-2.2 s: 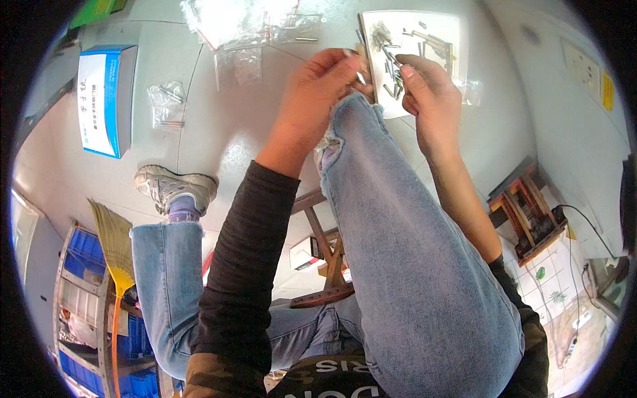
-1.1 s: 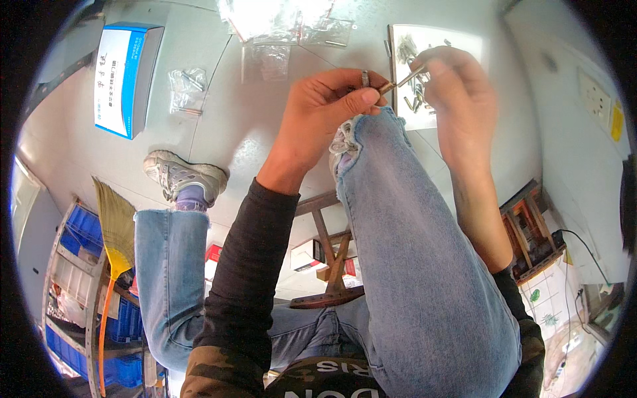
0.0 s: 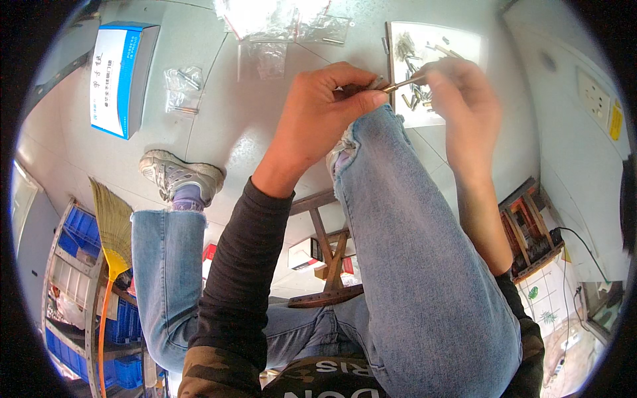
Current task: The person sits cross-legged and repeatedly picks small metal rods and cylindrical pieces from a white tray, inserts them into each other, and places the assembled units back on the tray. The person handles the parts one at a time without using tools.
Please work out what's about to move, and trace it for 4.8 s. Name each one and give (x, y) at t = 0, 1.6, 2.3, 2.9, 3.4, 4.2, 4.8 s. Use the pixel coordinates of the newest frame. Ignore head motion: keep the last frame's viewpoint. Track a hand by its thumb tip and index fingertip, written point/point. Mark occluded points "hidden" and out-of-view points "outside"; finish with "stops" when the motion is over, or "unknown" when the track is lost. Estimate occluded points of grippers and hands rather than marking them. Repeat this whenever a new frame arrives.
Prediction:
silver metal sleeve: (376, 84) (359, 43) (349, 60) (302, 53) (277, 43) (293, 43) (268, 56)
brass sleeve: (389, 89) (385, 49) hidden hidden hidden hidden hidden
thin steel screw: (410, 81) (410, 72) (394, 95) (389, 74) hidden hidden hidden
small clear zip bag with brass parts: (323, 31) (323, 31) (323, 31) (323, 31) (300, 26) (312, 33) (320, 29)
left hand: (381, 98)/(379, 88) (371, 49)/(389, 48) (362, 65)/(360, 67) (313, 53)/(312, 57) (287, 42)/(291, 45) (301, 42)/(298, 41) (272, 56)/(284, 57)
right hand: (433, 74)/(432, 65) (417, 82)/(420, 75) (401, 99)/(398, 104) (397, 80)/(393, 80) (309, 32)/(314, 14) (314, 54)/(316, 25) (387, 62)/(391, 54)

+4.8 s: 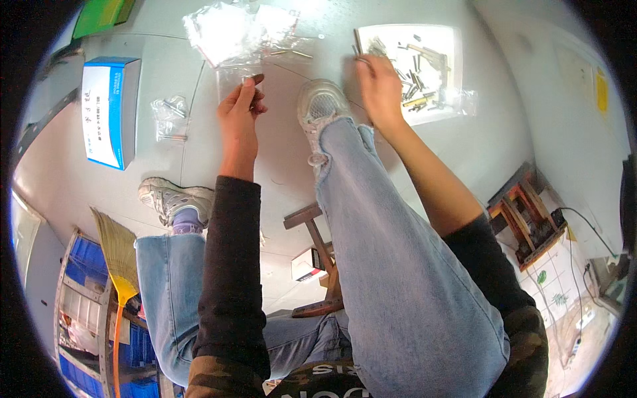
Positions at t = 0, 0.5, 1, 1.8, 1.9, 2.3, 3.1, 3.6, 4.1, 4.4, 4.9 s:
silver metal sleeve: (244, 80) (285, 87) (349, 98) (323, 66) (323, 64) (325, 68) (332, 79) (339, 87) (236, 83) (237, 88) (260, 69)
brass sleeve: hidden (384, 103) (376, 96) (346, 74) (347, 74) (349, 82) (356, 85) (360, 91) (250, 75) (251, 79) (278, 69)
small clear zip bag with brass parts: (289, 45) (289, 45) (289, 45) (289, 45) (289, 45) (289, 45) (289, 45) (289, 45) (289, 45) (274, 50) (279, 61)
left hand: (247, 79)/(260, 78) (288, 86)/(305, 89) (357, 100)/(355, 94) (325, 67)/(345, 69) (328, 67)/(344, 70) (336, 72)/(349, 72) (345, 85)/(354, 79) (352, 93)/(358, 87) (242, 79)/(253, 78) (242, 84)/(253, 82) (266, 65)/(270, 72)
right hand: (360, 69)/(364, 60) (391, 110)/(397, 104) (363, 107)/(366, 100) (367, 96)/(365, 92) (367, 97)/(367, 93) (367, 103)/(363, 105) (388, 78)/(390, 60) (379, 85)/(381, 71) (296, 59)/(312, 61) (275, 67)/(287, 41) (285, 79)/(285, 49)

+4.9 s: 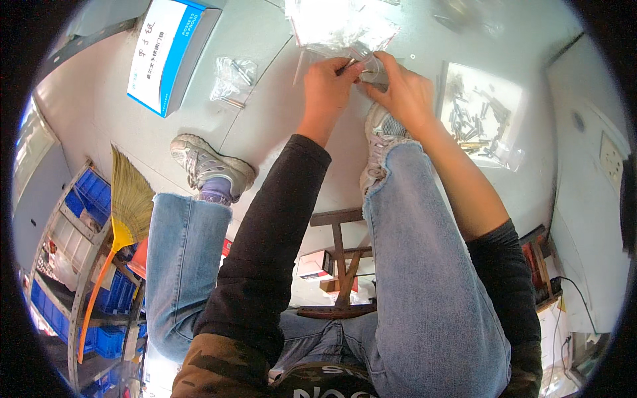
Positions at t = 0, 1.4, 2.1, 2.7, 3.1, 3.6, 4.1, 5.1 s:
silver metal sleeve: (347, 66) hidden hidden (405, 99) (390, 91) (405, 107) (417, 118) (421, 118)
thin steel screw: hidden hidden hidden (461, 114) (472, 112) (468, 125) (468, 129) (454, 126)
brass sleeve: hidden hidden hidden (426, 98) (412, 86) (435, 111) (447, 126) hidden
small clear zip bag with brass parts: (370, 66) (397, 48) stops
left hand: (357, 65)/(356, 72) (424, 123)/(423, 121) (393, 123)/(399, 126) (411, 103)/(416, 102) (407, 97)/(413, 96) (429, 121)/(425, 108) (438, 135)/(436, 120) (430, 129)/(431, 116)
right hand: (367, 83)/(377, 55) (449, 137)/(452, 129) (441, 118)/(425, 99) (479, 103)/(464, 109) (494, 99)/(477, 72) (490, 110)/(465, 106) (487, 126)/(468, 115) (477, 127)/(464, 118)

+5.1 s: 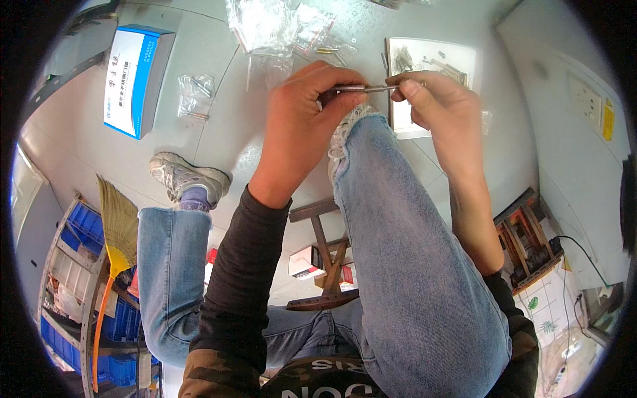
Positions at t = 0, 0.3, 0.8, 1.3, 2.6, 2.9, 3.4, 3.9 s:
silver metal sleeve: (348, 89) (355, 95) (323, 59) (339, 72) (368, 79) (380, 86) (383, 92) (404, 98)
thin steel screw: (383, 89) (390, 93) (394, 83) (390, 86) (385, 88) (396, 85) (398, 92) (415, 94)
brass sleeve: hidden hidden (356, 64) (371, 76) hidden hidden hidden hidden
left hand: (360, 97)/(358, 85) (363, 104)/(363, 96) (346, 64)/(363, 66) (364, 77)/(370, 71) (371, 85)/(380, 79) (378, 95)/(385, 79) (383, 98)/(388, 86) (406, 106)/(402, 110)
right hand: (404, 83)/(394, 79) (413, 78)/(402, 80) (405, 91)/(404, 78) (401, 91)/(405, 83) (395, 88)/(388, 82) (411, 87)/(408, 78) (409, 92)/(411, 89) (424, 86)/(428, 85)

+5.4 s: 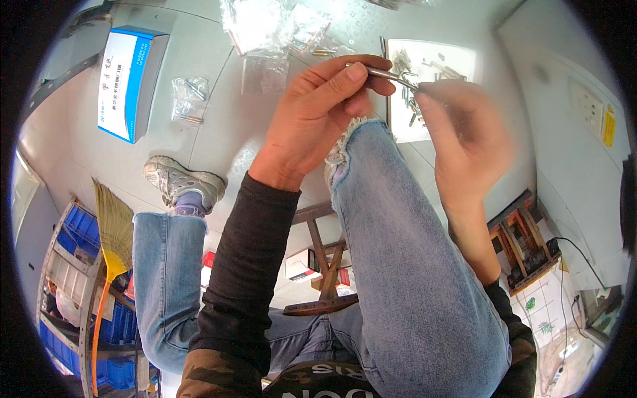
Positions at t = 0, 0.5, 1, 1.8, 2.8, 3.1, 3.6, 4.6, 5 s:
silver metal sleeve: (380, 74) (375, 84) (369, 100) (368, 97) (385, 106) (403, 81) hidden hidden hidden
thin steel screw: (408, 85) (396, 93) (386, 109) (379, 105) (384, 93) (386, 88) (408, 99) (404, 95) (400, 92)
brass sleeve: hidden hidden hidden hidden hidden hidden (385, 94) (354, 76) (379, 86)
left hand: (356, 65)/(384, 62) (358, 74)/(376, 75) (357, 89)/(364, 94) (363, 82)/(366, 88) (363, 96)/(364, 86) (377, 96)/(365, 85) (376, 104)/(373, 91) (344, 70)/(363, 77) (368, 81)/(376, 81)
right hand: (422, 98)/(429, 89) (409, 102)/(410, 97) (387, 116)/(392, 113) (385, 108)/(384, 110) (397, 85)/(384, 94) (415, 73)/(392, 75) (419, 101)/(422, 98) (411, 102)/(417, 95) (406, 98)/(412, 93)

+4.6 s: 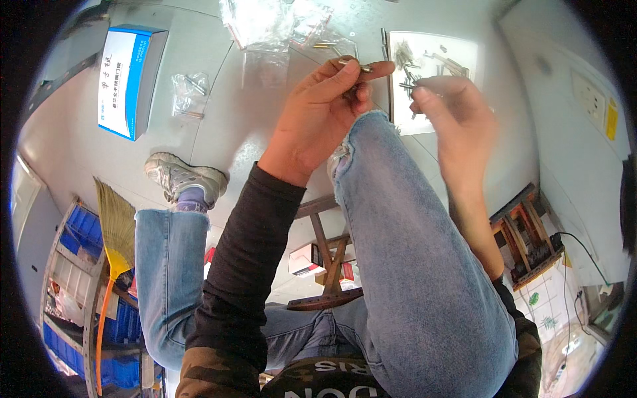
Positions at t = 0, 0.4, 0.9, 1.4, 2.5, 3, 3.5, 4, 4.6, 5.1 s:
thin steel screw: (407, 86) (404, 82) (407, 101) (374, 81) (387, 83) hidden hidden hidden hidden (432, 86)
brass sleeve: (356, 67) (381, 76) (338, 75) hidden hidden hidden hidden hidden hidden hidden
brass sleeve: hidden hidden hidden hidden hidden hidden hidden (415, 111) (388, 79) (413, 95)
left hand: (346, 60)/(366, 68) (371, 71)/(379, 71) (337, 79)/(340, 72) (300, 52)/(294, 49) (334, 53)/(329, 48) (328, 55)/(324, 50) (292, 43)/(284, 42) (316, 70)/(312, 63) (373, 67)/(383, 73) (409, 103)/(409, 90)
right hand: (415, 92)/(420, 85) (410, 88)/(415, 83) (416, 100)/(413, 112) (384, 77)/(382, 75) (385, 79)/(379, 75) (386, 89)/(388, 72) (385, 111)/(382, 101) (407, 113)/(415, 111) (435, 85)/(416, 70) (459, 72)/(438, 61)

